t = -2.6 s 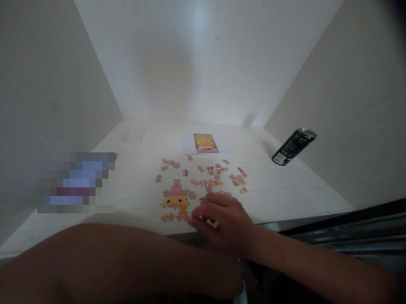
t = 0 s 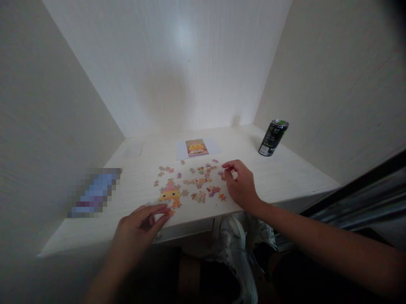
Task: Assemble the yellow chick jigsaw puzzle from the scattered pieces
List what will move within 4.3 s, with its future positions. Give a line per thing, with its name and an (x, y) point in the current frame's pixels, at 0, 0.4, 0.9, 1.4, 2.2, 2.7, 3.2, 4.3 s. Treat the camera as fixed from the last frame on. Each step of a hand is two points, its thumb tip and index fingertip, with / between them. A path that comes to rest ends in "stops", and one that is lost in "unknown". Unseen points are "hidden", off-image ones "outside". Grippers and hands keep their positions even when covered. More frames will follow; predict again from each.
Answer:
yellow-orange jigsaw piece: (199, 182) (199, 182) (205, 178) (190, 173) (165, 201) stops
left hand: (169, 216)/(168, 207) (176, 208)/(175, 201) (201, 181)/(205, 176) (189, 178)/(189, 175) (164, 204)/(164, 203) (164, 206)/(166, 198) (164, 206)/(164, 198) (160, 202)/(163, 195)
right hand: (228, 171)/(223, 169) (240, 165)/(236, 162) (236, 166)/(235, 162) (234, 166)/(234, 162) (233, 168)/(233, 163) (233, 167)/(233, 163) (233, 170)/(229, 165) (242, 157)/(243, 161)

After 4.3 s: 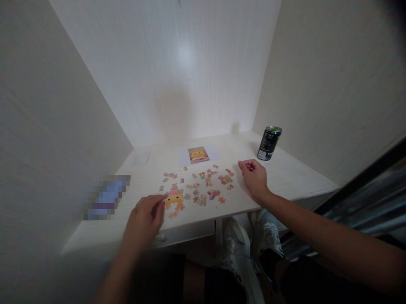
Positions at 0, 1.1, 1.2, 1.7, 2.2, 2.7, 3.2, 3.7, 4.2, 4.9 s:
right hand: (240, 161)/(241, 165) (232, 170)/(230, 168) (232, 170)/(230, 168) (233, 169)/(231, 168) (234, 168)/(231, 167) (234, 168)/(232, 167) (234, 168)/(231, 167) (229, 177)/(226, 172) (231, 179)/(229, 177) (231, 178)/(227, 173)

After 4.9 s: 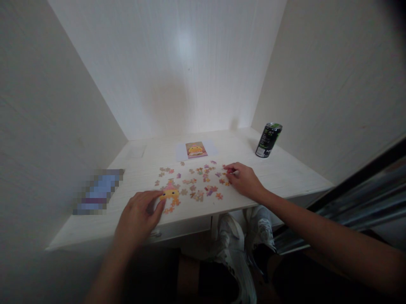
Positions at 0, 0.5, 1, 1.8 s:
pink-purple jigsaw piece: (228, 171) (176, 190) (162, 194) (169, 195)
right hand: (229, 174)/(225, 170) (179, 192)/(174, 191) (171, 197)/(162, 199) (171, 205)/(170, 206)

